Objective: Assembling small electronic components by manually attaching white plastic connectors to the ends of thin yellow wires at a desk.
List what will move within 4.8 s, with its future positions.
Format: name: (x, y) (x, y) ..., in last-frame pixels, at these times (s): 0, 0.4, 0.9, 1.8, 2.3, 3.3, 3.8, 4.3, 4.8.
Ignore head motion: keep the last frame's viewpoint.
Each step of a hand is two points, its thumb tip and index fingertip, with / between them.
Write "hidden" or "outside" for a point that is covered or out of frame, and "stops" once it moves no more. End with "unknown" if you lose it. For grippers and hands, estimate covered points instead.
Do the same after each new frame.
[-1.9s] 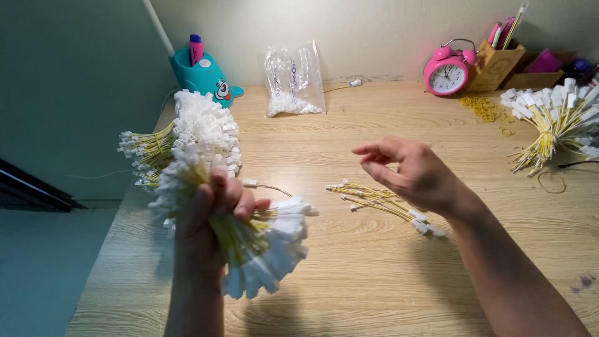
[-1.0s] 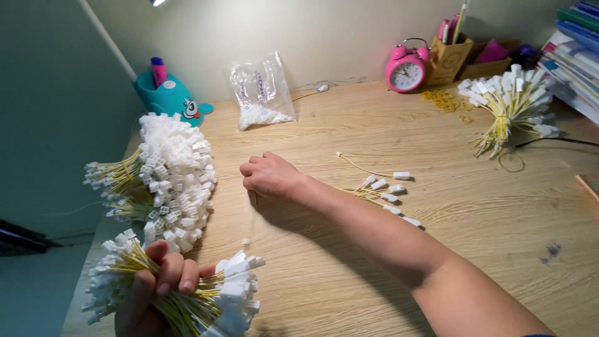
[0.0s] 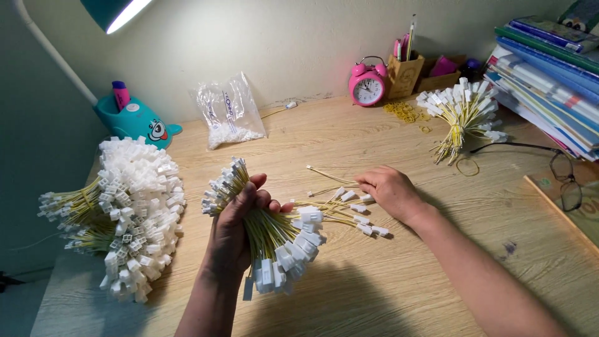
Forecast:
large bundle of yellow wires with white connectors: (260, 225) (270, 223) (266, 230) (273, 233) (225, 228) (237, 223) (257, 231) (265, 227) (263, 231)
yellow wire with white connectors: (332, 187) (289, 175) (281, 195) (298, 224) hidden hidden hidden hidden hidden
yellow wire with white connectors: (332, 177) (297, 172) (289, 201) (299, 224) hidden hidden hidden hidden hidden
yellow wire with white connectors: hidden hidden hidden hidden hidden (334, 158) (298, 190) (296, 207) (289, 210)
left hand: (249, 186)/(264, 176) (261, 186)/(273, 175) (262, 199)/(270, 173) (270, 201)/(291, 195) (215, 192)/(220, 184) (228, 187)/(240, 177) (250, 198)/(266, 178) (261, 196)/(271, 178) (262, 198)/(271, 184)
right hand: (358, 186)/(354, 182) (327, 190)/(324, 179) (323, 210)/(318, 201) (319, 234)/(309, 218) (367, 191)/(358, 182) (371, 190)/(370, 183) (342, 231)/(335, 223) (342, 235)/(334, 225) (340, 250)/(330, 243)

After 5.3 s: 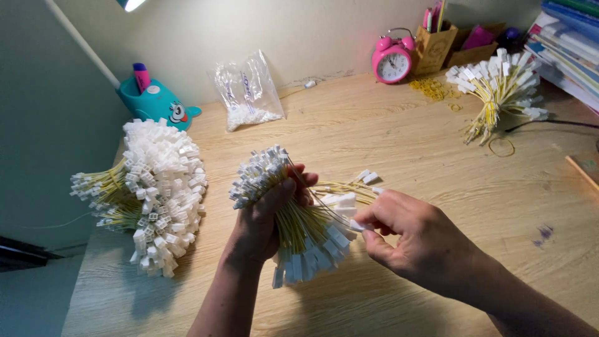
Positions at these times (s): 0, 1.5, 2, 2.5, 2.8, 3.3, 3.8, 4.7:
large bundle of yellow wires with white connectors: (290, 215) (281, 208) (284, 207) (285, 206) (278, 208) (297, 217) (302, 209) (305, 231)
small bunch of yellow wires with white connectors: hidden (341, 158) (318, 182) (321, 174) (336, 187) (329, 201) hidden hidden
left hand: (290, 184)/(301, 169) (285, 169)/(288, 168) (287, 171)/(283, 164) (283, 171)/(284, 164) (271, 170)/(287, 177) (300, 184)/(308, 170) (296, 177)/(304, 166) (320, 207)/(326, 193)
right hand: (366, 232)/(362, 230) (372, 194)/(376, 199) (357, 205)/(370, 206) (357, 206)/(375, 204) (381, 201)/(378, 194) (348, 213)/(349, 219) (377, 179)/(358, 169) (334, 188)/(300, 127)

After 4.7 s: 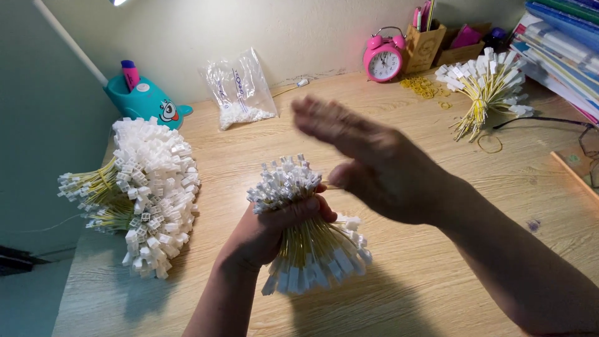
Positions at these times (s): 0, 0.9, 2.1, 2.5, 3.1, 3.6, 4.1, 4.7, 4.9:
large bundle of yellow wires with white connectors: (301, 227) (221, 202) (262, 194) (272, 200) (235, 188) (250, 194) (260, 197) (245, 194) (246, 193)
yellow wire with white connectors: hidden hidden (297, 152) (303, 180) hidden hidden hidden hidden hidden
yellow wire with white connectors: hidden hidden (331, 156) (331, 156) (331, 156) (307, 130) (270, 182) hidden hidden
yellow wire with white connectors: hidden hidden (324, 156) (324, 156) (324, 156) (324, 156) (324, 156) (324, 156) (341, 170)
left hand: (316, 203)/(322, 189) (220, 173)/(225, 164) (264, 161)/(275, 140) (271, 168)/(284, 157) (236, 157)/(244, 150) (247, 160)/(255, 154) (256, 169)/(261, 162) (243, 166)/(255, 136) (245, 165)/(259, 142)
right hand: (331, 181)/(297, 122) (355, 175)/(340, 166) (332, 179)/(327, 172) (330, 188)/(323, 186) (332, 195)/(353, 179) (355, 166)/(355, 169) (332, 190)/(327, 194) (364, 191)/(377, 180) (370, 197)/(382, 194)

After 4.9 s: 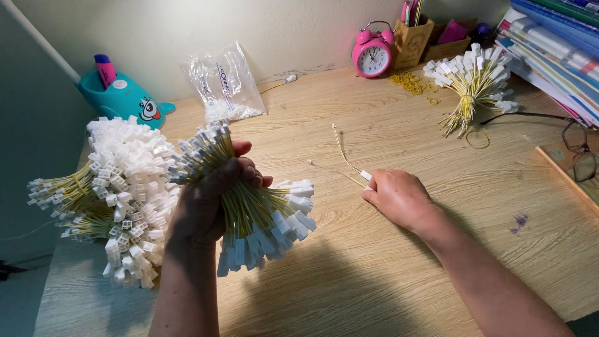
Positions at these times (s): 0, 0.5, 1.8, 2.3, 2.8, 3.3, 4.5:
large bundle of yellow wires with white connectors: (236, 197) (259, 209) (261, 202) (276, 207) (302, 220) (340, 232) (276, 191)
yellow wire with white connectors: (339, 173) (257, 182) hidden hidden hidden hidden hidden
yellow wire with white connectors: (343, 155) (343, 155) (311, 145) hidden hidden hidden hidden
left hand: (234, 167)/(248, 142) (259, 183)/(262, 176) (265, 174)/(268, 167) (284, 185)/(284, 176) (330, 207)/(331, 198) (358, 200)/(357, 193) (272, 157)/(275, 138)
right hand: (363, 196)/(374, 192) (336, 201)/(334, 199) (347, 173)/(344, 168) (337, 187)/(326, 183) (322, 168)/(312, 139) (357, 216)/(300, 157) (466, 128)/(473, 145)

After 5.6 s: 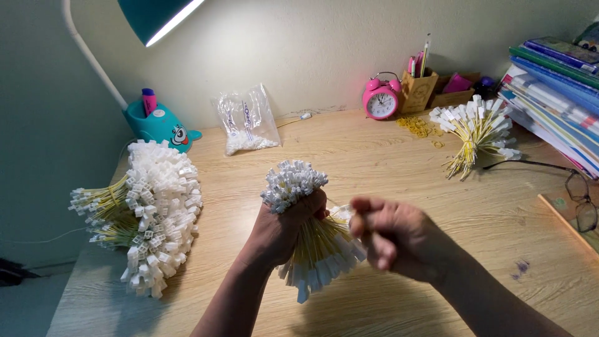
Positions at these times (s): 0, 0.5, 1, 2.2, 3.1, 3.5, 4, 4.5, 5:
large bundle of yellow wires with white connectors: (309, 227) (318, 236) (316, 237) (310, 247) (318, 221) (316, 225) (320, 227) (327, 218) (304, 199)
yellow rubber band: (339, 206) (362, 191) (390, 172) hidden hidden hidden hidden hidden (337, 178)
left hand: (324, 196)/(314, 210) (333, 206)/(325, 224) (331, 213)/(329, 215) (328, 225)/(325, 225) (334, 208)/(301, 142) (327, 205)/(299, 142) (325, 205)/(313, 159) (316, 202)/(318, 177) (322, 188)/(319, 199)
right hand: (366, 225)/(351, 208) (454, 166)/(415, 162) (386, 198)/(358, 155) (311, 191)/(304, 202) (311, 202)/(320, 140) (309, 205)/(306, 156) (316, 191)/(318, 187) (321, 183)/(325, 179) (342, 189)/(339, 120)

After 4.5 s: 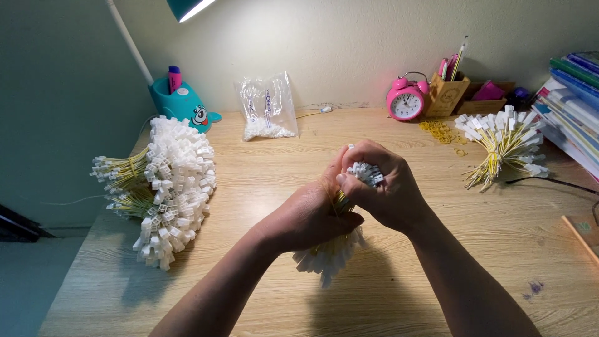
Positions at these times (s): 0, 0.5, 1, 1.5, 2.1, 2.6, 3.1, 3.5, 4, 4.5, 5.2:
large bundle of yellow wires with white connectors: (342, 213) (321, 192) (290, 178) (331, 204) (296, 206) (296, 204) (335, 211) (333, 201) (322, 215) (319, 223) (319, 230)
yellow rubber band: hidden (356, 174) (364, 217) (392, 200) (362, 233) hidden hidden hidden (299, 207) (301, 207) (304, 208)
left hand: (333, 196)/(337, 171) (340, 182)/(336, 193) (302, 158)/(311, 135) (357, 195)/(362, 162) (316, 201)/(311, 206) (318, 193)/(311, 194) (350, 210)/(355, 201) (352, 223)/(323, 217) (301, 260)/(305, 212) (326, 222)/(321, 190) (326, 214)/(324, 216)
right hand: (340, 178)/(344, 174) (361, 186)/(365, 115) (461, 314)/(427, 311) (388, 167)/(343, 162) (364, 242)/(337, 172) (327, 207)/(323, 197) (323, 193)/(333, 128) (339, 163)/(354, 131) (322, 182)/(332, 146) (318, 184)/(320, 156) (313, 200)/(301, 174)

